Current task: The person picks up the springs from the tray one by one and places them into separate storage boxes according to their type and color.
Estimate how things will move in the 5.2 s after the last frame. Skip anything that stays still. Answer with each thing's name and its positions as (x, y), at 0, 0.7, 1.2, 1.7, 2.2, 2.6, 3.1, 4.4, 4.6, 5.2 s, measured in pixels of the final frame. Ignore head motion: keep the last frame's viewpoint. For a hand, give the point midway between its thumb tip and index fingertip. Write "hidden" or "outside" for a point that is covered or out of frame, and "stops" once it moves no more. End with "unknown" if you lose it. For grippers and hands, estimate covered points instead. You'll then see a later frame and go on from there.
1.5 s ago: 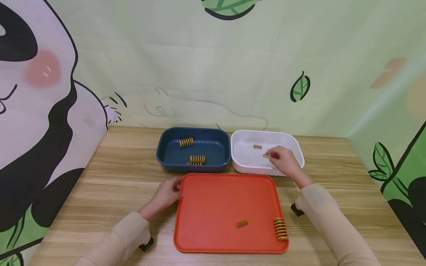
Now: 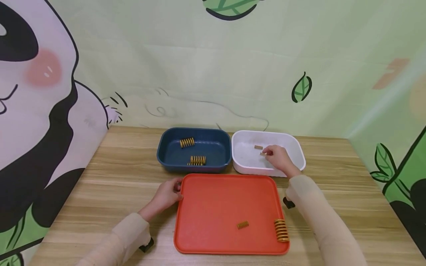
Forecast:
small gold spring: (264, 154) (264, 152) (264, 155) (265, 157) (265, 156) (267, 154) (272, 147) stops
right hand: (259, 153) (260, 151) (260, 153) (260, 155) (261, 154) (263, 153) (265, 154) (261, 158) (260, 160) (257, 166)

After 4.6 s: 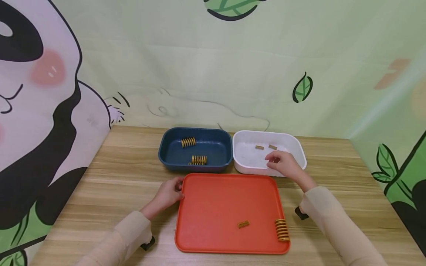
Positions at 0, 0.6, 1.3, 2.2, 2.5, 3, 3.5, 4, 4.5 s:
right hand: (261, 160) (257, 165) (253, 176) (247, 187) (246, 192) (243, 199) (240, 206) (239, 210) (238, 214)

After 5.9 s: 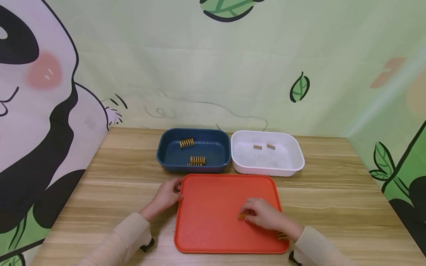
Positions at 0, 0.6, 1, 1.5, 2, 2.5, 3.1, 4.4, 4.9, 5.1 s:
small gold spring: (243, 216) (244, 209) (246, 205) (246, 198) (247, 191) (248, 186) (250, 178) (254, 165) (254, 160) (254, 159)
right hand: (237, 210) (238, 203) (240, 199) (240, 193) (241, 187) (242, 183) (244, 176) (248, 163) (248, 158) (248, 157)

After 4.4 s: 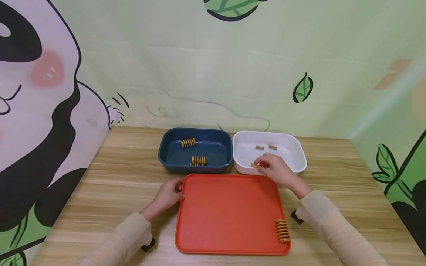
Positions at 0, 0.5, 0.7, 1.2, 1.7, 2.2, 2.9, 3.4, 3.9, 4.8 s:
small gold spring: (256, 166) (256, 160) (256, 159) (256, 156) (257, 154) (259, 151) (261, 151) (263, 152) (265, 154) (265, 159)
right hand: (250, 164) (250, 159) (250, 158) (251, 155) (252, 153) (253, 151) (256, 150) (256, 152) (259, 154) (259, 157)

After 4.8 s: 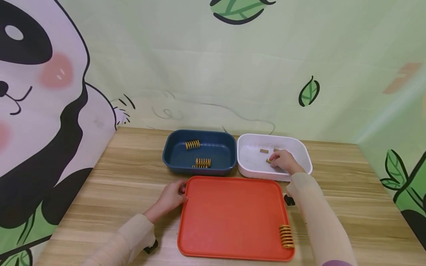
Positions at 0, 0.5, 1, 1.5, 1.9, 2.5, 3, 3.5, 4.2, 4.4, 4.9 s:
small gold spring: (270, 162) (271, 161) (274, 158) (278, 154) stops
right hand: (264, 160) (265, 159) (269, 158) (271, 159) (272, 162) (272, 165) (273, 167) (271, 172) (268, 181) (268, 185) (267, 193)

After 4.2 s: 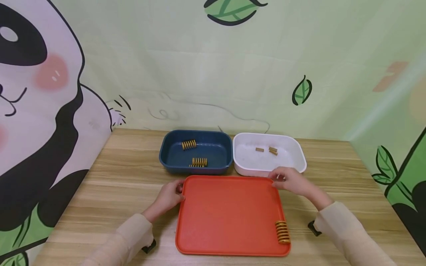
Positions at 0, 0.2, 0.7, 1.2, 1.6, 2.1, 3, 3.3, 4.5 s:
right hand: (264, 179) (263, 183) (262, 190) (263, 198) (265, 204) (267, 210) (274, 219) (274, 220) (270, 222)

